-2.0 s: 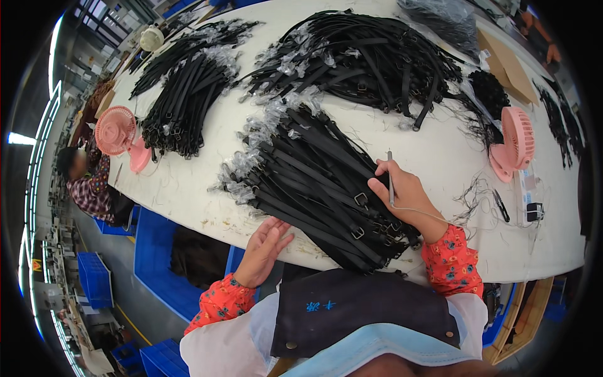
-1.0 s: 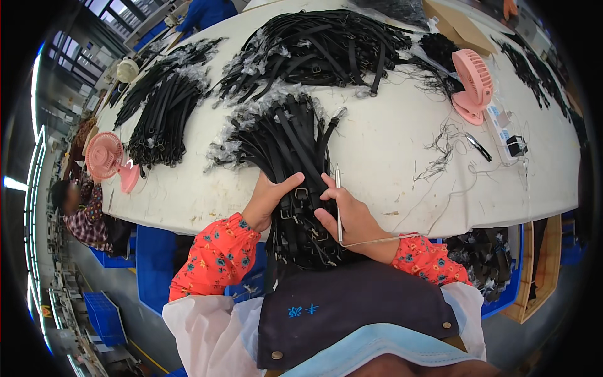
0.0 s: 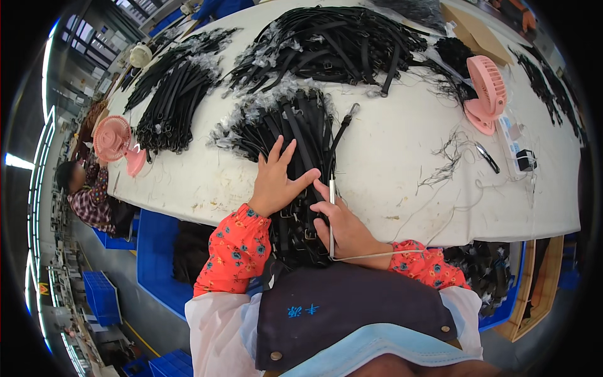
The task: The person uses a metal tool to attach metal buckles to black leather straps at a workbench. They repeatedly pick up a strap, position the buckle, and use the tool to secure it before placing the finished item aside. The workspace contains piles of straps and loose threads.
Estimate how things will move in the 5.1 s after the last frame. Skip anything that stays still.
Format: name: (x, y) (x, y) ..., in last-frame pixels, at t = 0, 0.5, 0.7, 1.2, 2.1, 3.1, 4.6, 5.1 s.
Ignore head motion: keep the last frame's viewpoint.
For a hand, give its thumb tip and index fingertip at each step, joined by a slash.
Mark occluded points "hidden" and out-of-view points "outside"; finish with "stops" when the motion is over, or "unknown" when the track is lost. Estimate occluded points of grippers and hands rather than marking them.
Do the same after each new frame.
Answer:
corded metal pen tool: (332, 217) (327, 232) (326, 241) (337, 239) (371, 228) (280, 131) (418, 149) (418, 149)
bundle of black straps: (290, 170) (301, 168) (310, 170) (318, 168) (307, 159) (288, 174) (320, 153) (328, 157)
black strap with metal clasp: hidden hidden hidden hidden (332, 177) (284, 203) (288, 184) (288, 184)
black strap with wrapped clasp: hidden hidden hidden hidden hidden (220, 182) (266, 111) (322, 117)
left hand: (315, 176)/(291, 140) (319, 186)/(314, 143) (323, 193)/(327, 147) (342, 204)/(328, 139) (315, 200)/(320, 140) (267, 220)/(299, 180) (311, 111)/(309, 103) (368, 116)/(362, 105)
right hand: (316, 222)/(317, 205) (307, 239)/(311, 221) (306, 250)/(310, 231) (314, 252)/(317, 232) (349, 228)/(352, 218) (273, 137)/(280, 132) (404, 144)/(403, 135) (405, 145)/(405, 136)

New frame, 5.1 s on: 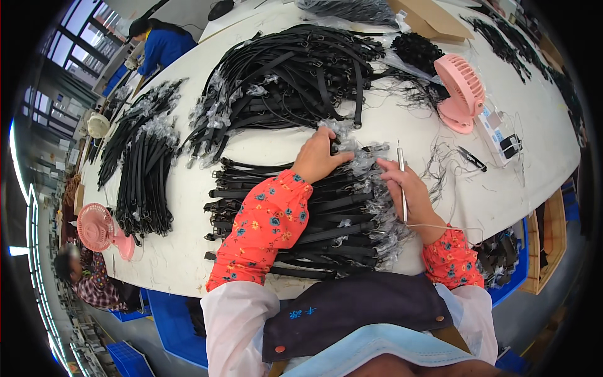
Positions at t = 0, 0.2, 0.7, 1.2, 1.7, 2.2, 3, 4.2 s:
corded metal pen tool: (402, 184) (411, 180) (418, 175) (422, 175) (417, 175) (418, 175) (418, 178) (422, 174)
bundle of black straps: (313, 215) (316, 214) (310, 214) (310, 214) (310, 214) (310, 214) (310, 214) (304, 171)
left hand: (341, 152)/(332, 140) (346, 169)/(348, 154) (348, 155)/(337, 150) (345, 170)/(360, 158) (280, 148)/(292, 144) (202, 130)/(210, 128) (271, 92)/(280, 89) (329, 217)/(332, 173)
right hand: (388, 182)/(386, 175) (397, 176)/(395, 171) (404, 170)/(401, 164) (408, 169)/(406, 162) (404, 171)/(402, 164) (404, 170)/(403, 164) (403, 173)/(403, 167) (407, 168)/(404, 162)

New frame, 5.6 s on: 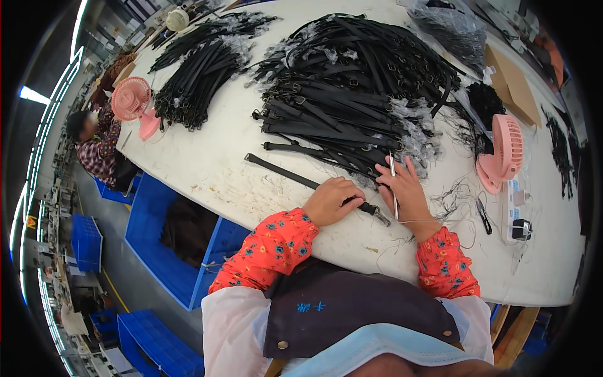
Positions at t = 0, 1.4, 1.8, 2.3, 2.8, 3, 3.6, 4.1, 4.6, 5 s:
corded metal pen tool: (394, 187) (399, 189) (392, 186) (398, 192) (394, 192) (396, 193) (394, 193) (393, 192) (409, 206) (413, 218)
black strap with metal clasp: (316, 186) (312, 175) (313, 173) (315, 174) (313, 175) (309, 172) (309, 172) (309, 172) (318, 177) (319, 181)
left hand: (360, 203)/(360, 200) (365, 200)/(368, 197) (357, 186)/(362, 184) (360, 188)/(364, 186) (360, 191)/(364, 188) (340, 173)/(347, 167) (274, 136)/(276, 129) (233, 126)/(227, 122) (344, 201)/(355, 191) (358, 207)/(367, 197)
right hand: (384, 188)/(382, 182) (393, 186)/(390, 179) (385, 183)/(383, 178) (388, 188)/(384, 180) (388, 189)/(381, 180) (389, 190)/(381, 181) (387, 191)/(380, 182) (386, 191)/(380, 182) (397, 205)/(402, 186) (397, 213)/(398, 198)

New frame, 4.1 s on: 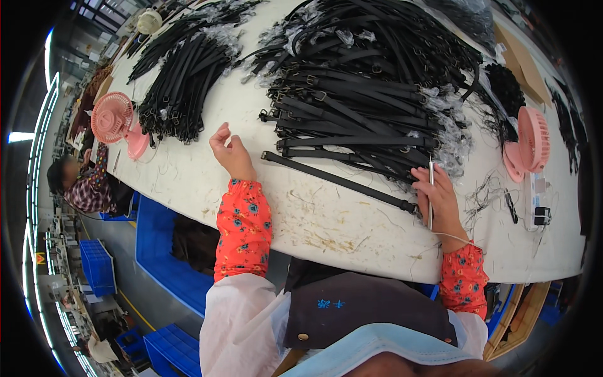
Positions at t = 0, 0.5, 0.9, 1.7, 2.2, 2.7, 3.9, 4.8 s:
corded metal pen tool: (431, 193) (451, 211) (454, 223) (424, 222) (461, 207) (444, 209) (429, 219) (421, 224)
black strap with metal clasp: (341, 181) (351, 184) (351, 188) stops
left hand: (238, 131)/(230, 127) (382, 208)/(393, 197) (394, 211)/(404, 200) (373, 199)/(380, 190) (402, 215)/(409, 211) (394, 199)/(395, 195) (387, 213)/(395, 202) (390, 218)/(392, 213)
right hand: (421, 191)/(417, 184) (441, 211)/(442, 189) (439, 219)/(439, 203) (416, 218)/(418, 209) (457, 200)/(442, 193) (433, 203)/(418, 208) (416, 219)/(417, 210) (405, 225)/(412, 216)

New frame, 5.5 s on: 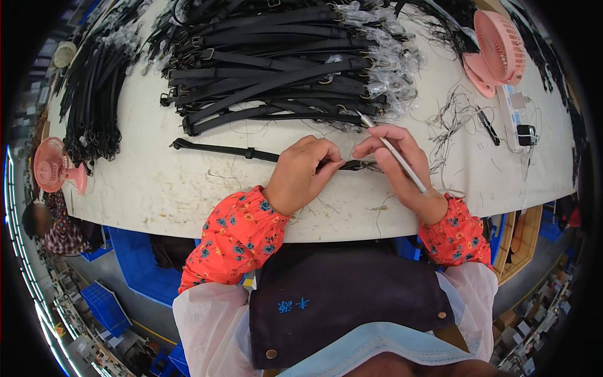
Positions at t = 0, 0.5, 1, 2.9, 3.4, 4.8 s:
corded metal pen tool: (394, 154) (399, 152) (396, 153) (397, 154) (400, 154) (367, 175)
right hand: (378, 152)/(370, 132) (382, 149)/(367, 162) (378, 149)/(366, 163) (377, 152)/(365, 165) (380, 153)/(367, 163) (362, 174)/(351, 165)

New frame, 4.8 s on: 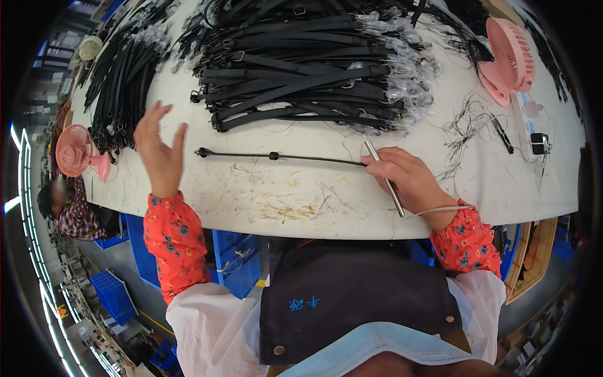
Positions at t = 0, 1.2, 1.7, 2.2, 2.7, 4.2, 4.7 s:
corded metal pen tool: (384, 177) (414, 156) (407, 161) (408, 162) (409, 159) (405, 151) (383, 175)
black strap with metal clasp: (297, 157) (294, 170) (293, 170) (294, 170) (295, 170) (296, 190) (296, 190)
black strap with metal clasp: hidden hidden hidden hidden hidden (305, 123) (286, 142)
left hand: (180, 125)/(169, 107) (354, 173)/(354, 169) (352, 170)/(351, 167) (351, 171)/(351, 167) (352, 170)/(355, 166) (329, 149)/(342, 131) (333, 173)/(336, 157)
right hand: (380, 176)/(370, 167) (400, 152)/(388, 175) (390, 161)/(380, 175) (390, 161)/(379, 175) (393, 157)/(380, 170) (392, 148)/(389, 137) (372, 186)/(369, 172)

